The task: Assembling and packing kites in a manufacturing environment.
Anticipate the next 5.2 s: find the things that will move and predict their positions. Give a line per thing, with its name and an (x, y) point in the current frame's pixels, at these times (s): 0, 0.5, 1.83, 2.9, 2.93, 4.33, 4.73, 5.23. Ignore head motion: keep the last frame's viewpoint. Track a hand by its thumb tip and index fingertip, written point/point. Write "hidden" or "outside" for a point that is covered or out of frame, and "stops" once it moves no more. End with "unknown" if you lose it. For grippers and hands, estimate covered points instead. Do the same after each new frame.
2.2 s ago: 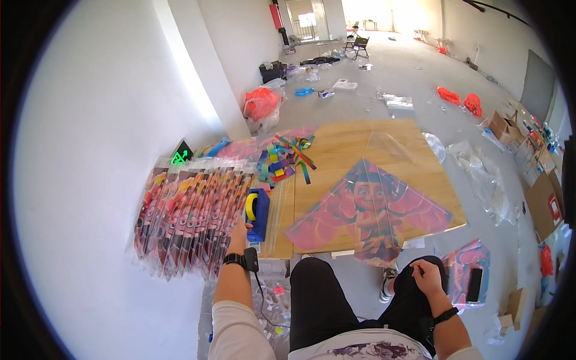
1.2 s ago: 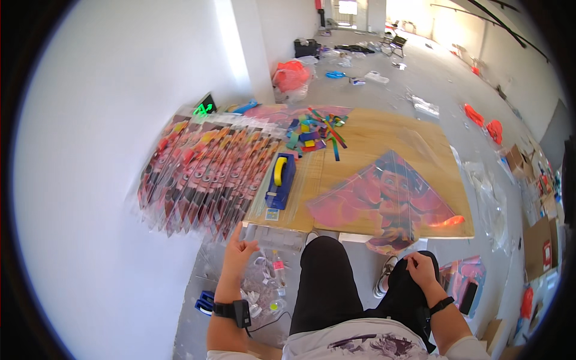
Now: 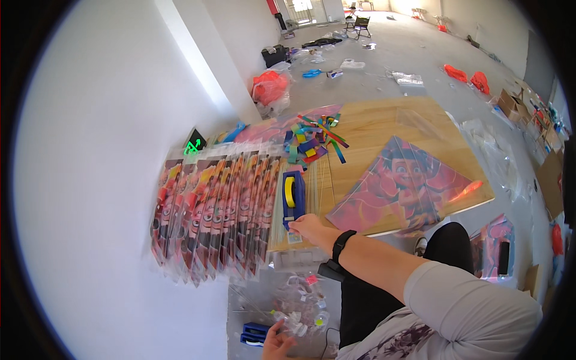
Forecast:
pink cartoon kite: (408, 184) (408, 184) (408, 184) (408, 184) (408, 184) (388, 194) stops
strip of clear tape: (290, 226) (307, 227) (443, 245) (425, 265) (426, 264) (427, 250) (423, 248) (422, 253)
left hand: (293, 338)/(282, 320) (307, 330)/(303, 322) (381, 273)/(375, 268) (383, 289)/(382, 285) (385, 289)/(384, 286) (399, 273)/(404, 263) (397, 273)/(404, 264) (393, 276)/(400, 267)
right hand: (285, 223)/(288, 230) (315, 220)/(312, 223) (509, 210)/(507, 201) (477, 222)/(459, 233) (477, 221)/(459, 233) (468, 191)/(471, 190) stops

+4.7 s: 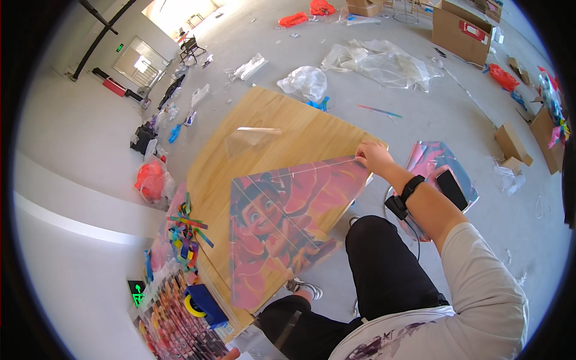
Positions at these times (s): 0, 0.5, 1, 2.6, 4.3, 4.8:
right hand: (357, 159)/(359, 157) (353, 160)/(356, 158) (353, 160)/(356, 157) (303, 169)/(302, 167) (355, 158)/(348, 146) (355, 162)/(349, 149)

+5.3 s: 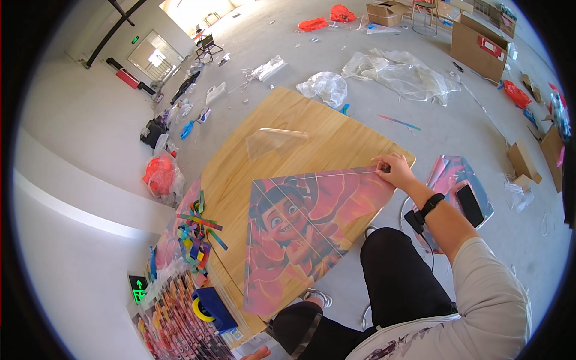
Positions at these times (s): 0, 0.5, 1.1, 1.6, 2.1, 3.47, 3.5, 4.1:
right hand: (380, 174)/(374, 162) (393, 161)/(387, 153) (379, 154)/(376, 150) (359, 154)/(359, 152) (374, 161)/(375, 160) (377, 170)/(379, 166) stops

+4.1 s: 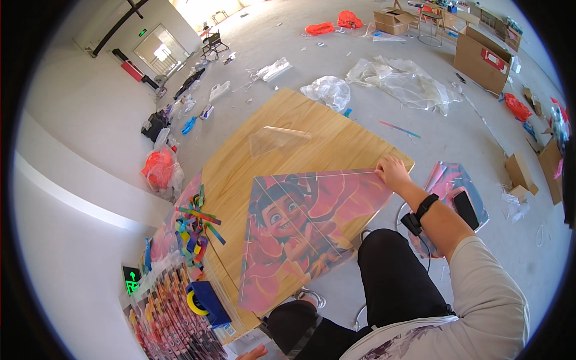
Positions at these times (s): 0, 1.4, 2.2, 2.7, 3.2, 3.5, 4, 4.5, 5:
pink cartoon kite: (294, 224) (304, 223) (308, 222) (311, 219) (311, 219) (313, 220) (306, 221) (306, 222) (318, 214)
strip of clear tape: (313, 326) hidden hidden hidden hidden hidden (324, 316) (323, 317) hidden
left hand: outside outside (269, 358)/(267, 351) (265, 348)/(264, 341) (270, 349)/(268, 342) (281, 355)/(276, 348) outside/(279, 356) outside/(275, 355) (278, 344)/(274, 335)

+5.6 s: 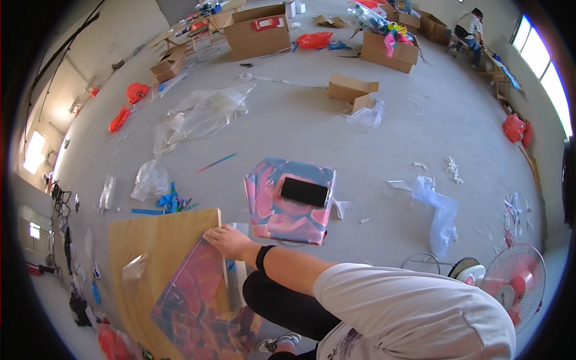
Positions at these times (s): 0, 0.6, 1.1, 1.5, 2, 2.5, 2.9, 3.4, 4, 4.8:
pink cartoon kite: (200, 310) (203, 326) (202, 322) stops
right hand: (219, 248)/(205, 236) (222, 229)/(213, 226) (212, 233)/(209, 228) (213, 233)/(211, 229) (212, 231)/(210, 228) (253, 249)/(250, 247) (286, 356)/(276, 357) (293, 359)/outside outside (294, 334)/(289, 334)

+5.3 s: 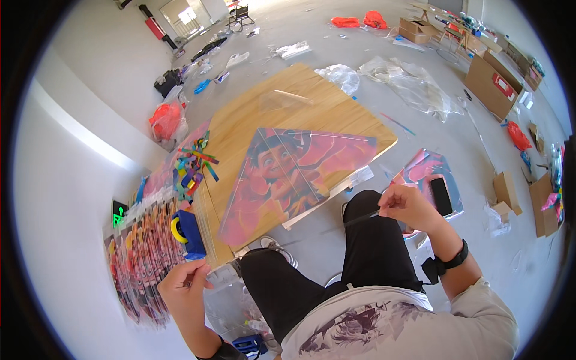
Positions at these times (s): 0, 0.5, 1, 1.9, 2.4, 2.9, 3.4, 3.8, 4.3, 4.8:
strip of clear tape: (292, 241) (319, 182) (336, 142) (328, 140) (328, 140) (326, 161) (293, 168) (306, 148) (309, 172) (310, 170)
left hand: (204, 268)/(201, 263) (224, 186)/(223, 183) (268, 131)/(266, 129) (276, 135)/(273, 137) (276, 132)/(275, 136) (256, 156)/(253, 156) (227, 208)/(224, 209) (245, 156)/(245, 158) (249, 188)/(247, 187) (252, 191)/(250, 190)
right hand: (384, 213)/(383, 207) (408, 184)/(410, 178) (399, 154)/(400, 153) (379, 141)/(380, 136) (377, 143)/(380, 137) (399, 165)/(398, 155) (351, 142)/(346, 133) (364, 143)/(363, 138) (367, 159)/(364, 151) (369, 157)/(366, 149)

